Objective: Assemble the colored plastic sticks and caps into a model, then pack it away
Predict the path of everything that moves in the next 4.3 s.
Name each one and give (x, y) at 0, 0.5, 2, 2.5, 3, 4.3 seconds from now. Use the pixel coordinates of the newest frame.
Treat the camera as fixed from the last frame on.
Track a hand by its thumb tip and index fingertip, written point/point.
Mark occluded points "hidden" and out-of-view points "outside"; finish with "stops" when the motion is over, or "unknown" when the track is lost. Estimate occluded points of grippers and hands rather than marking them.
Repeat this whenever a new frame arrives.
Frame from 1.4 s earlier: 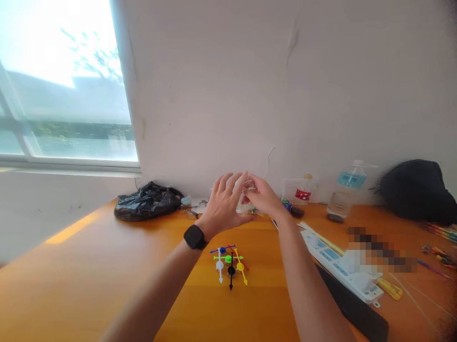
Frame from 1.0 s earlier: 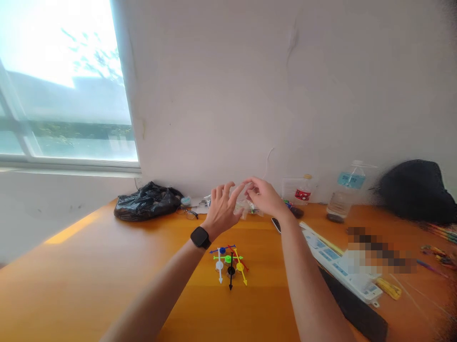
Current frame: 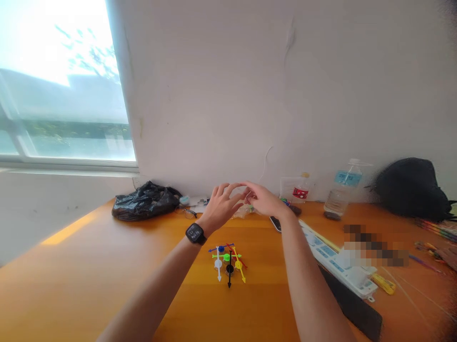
clear plastic zip bag: (241, 204) (246, 205) (203, 194) (204, 209) (203, 209) (227, 200)
blue plastic arrow stick: (221, 249) (221, 249) (221, 249) (221, 250) (226, 222) (230, 187)
white plastic arrow stick: (218, 264) (218, 264) (218, 264) (218, 264) (227, 231) (229, 199)
green plastic arrow stick: (227, 257) (227, 257) (227, 257) (227, 257) (231, 244) (229, 246)
left hand: (240, 202)/(246, 198) (242, 203)/(244, 208) (214, 186)/(204, 179) (220, 200)/(211, 185) (219, 204)/(214, 186) (234, 202)/(231, 177)
right hand: (252, 201)/(237, 187) (246, 191)/(238, 184) (220, 229)/(221, 210) (216, 258)/(219, 251) (226, 221)/(225, 221) (231, 187)/(228, 188)

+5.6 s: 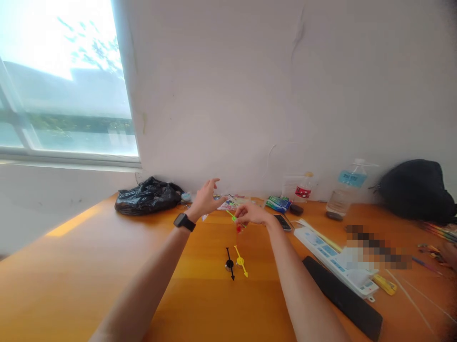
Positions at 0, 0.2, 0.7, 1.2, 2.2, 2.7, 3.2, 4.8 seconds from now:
clear plastic zip bag: (210, 205) (213, 206) (228, 201) (231, 196) (214, 204) (219, 203) (224, 200) (223, 221)
green plastic arrow stick: (234, 219) (251, 192) (240, 176) (244, 175) hidden hidden hidden hidden
red plastic arrow stick: (239, 228) (251, 203) (240, 187) hidden hidden hidden hidden hidden
black plastic arrow stick: (230, 263) (230, 263) (230, 263) (230, 263) (230, 263) (238, 192) (233, 182) hidden
yellow plastic arrow stick: (240, 261) (240, 261) (240, 261) (240, 261) (241, 261) (243, 200) (237, 193) (255, 250)
left hand: (226, 198)/(221, 181) (228, 200)/(224, 182) (239, 203)/(236, 183) (239, 202)/(237, 180) (228, 196)/(224, 178) (232, 197)/(228, 178) (234, 196)/(229, 176) (235, 213)/(229, 195)
right hand: (234, 223)/(237, 220) (247, 196)/(251, 194) (239, 179)/(240, 177) (240, 178)/(244, 175) (227, 260)/(230, 250) (249, 188)/(252, 190) (239, 186)/(240, 189) (244, 251)/(243, 239)

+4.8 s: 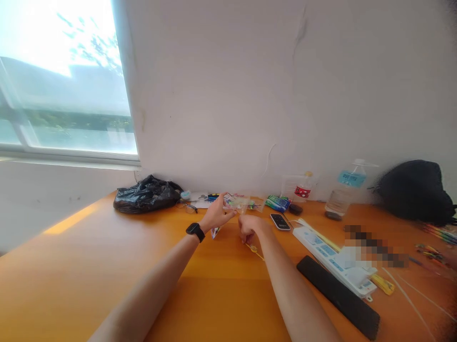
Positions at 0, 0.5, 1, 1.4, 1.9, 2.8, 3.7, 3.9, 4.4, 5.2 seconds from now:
clear plastic zip bag: (222, 219) (223, 219) (224, 218) (221, 216) (225, 212) (226, 216) (235, 206) (236, 205) (238, 205) (234, 219)
green plastic arrow stick: hidden hidden hidden hidden hidden hidden (235, 202) (236, 201) (240, 201) (235, 219)
yellow plastic arrow stick: (253, 249) (252, 257) (253, 262) (253, 263) (238, 201) (229, 223) (238, 210) hidden hidden hidden
right hand: (243, 249)/(242, 238) (245, 251)/(252, 243) (243, 258)/(245, 248) (254, 265)/(247, 255) (245, 197)/(243, 197) (233, 201)/(233, 204) (243, 190)/(241, 193) (243, 188)/(242, 189) (239, 187)/(240, 187) (232, 204)/(234, 205)

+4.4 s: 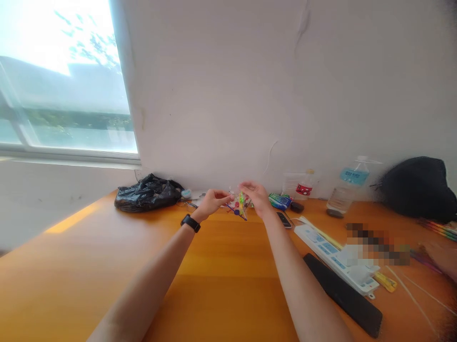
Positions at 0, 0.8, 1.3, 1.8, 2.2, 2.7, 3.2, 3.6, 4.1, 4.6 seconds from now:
clear plastic zip bag: (239, 203) (235, 217) (228, 210) (234, 201) (237, 198) (242, 196) (239, 196) (235, 197) (241, 202) (238, 198)
blue plastic arrow stick: (237, 212) (231, 219) (227, 223) (233, 217) (234, 219) (237, 215) (236, 217) (231, 214) (240, 222) (236, 217)
green plastic arrow stick: (241, 199) (236, 217) (230, 213) (236, 201) (239, 200) (243, 199) (240, 197) (237, 198) (243, 201) (239, 197)
left hand: (236, 197)/(234, 202) (230, 206)/(229, 199) (227, 200)/(223, 201) (227, 180)/(227, 178) (224, 172)/(227, 172) (233, 176)/(233, 173) (232, 176)/(231, 176) (236, 176)/(234, 165) (231, 178)/(230, 175) (235, 178)/(230, 176)
right hand: (240, 185)/(241, 185) (232, 202)/(235, 203) (238, 197)/(237, 196) (251, 179)/(249, 182) (261, 174)/(255, 175) (256, 174)/(254, 164) (261, 175)/(259, 177) (250, 178)/(247, 179) (261, 176)/(255, 177) (253, 177)/(250, 175)

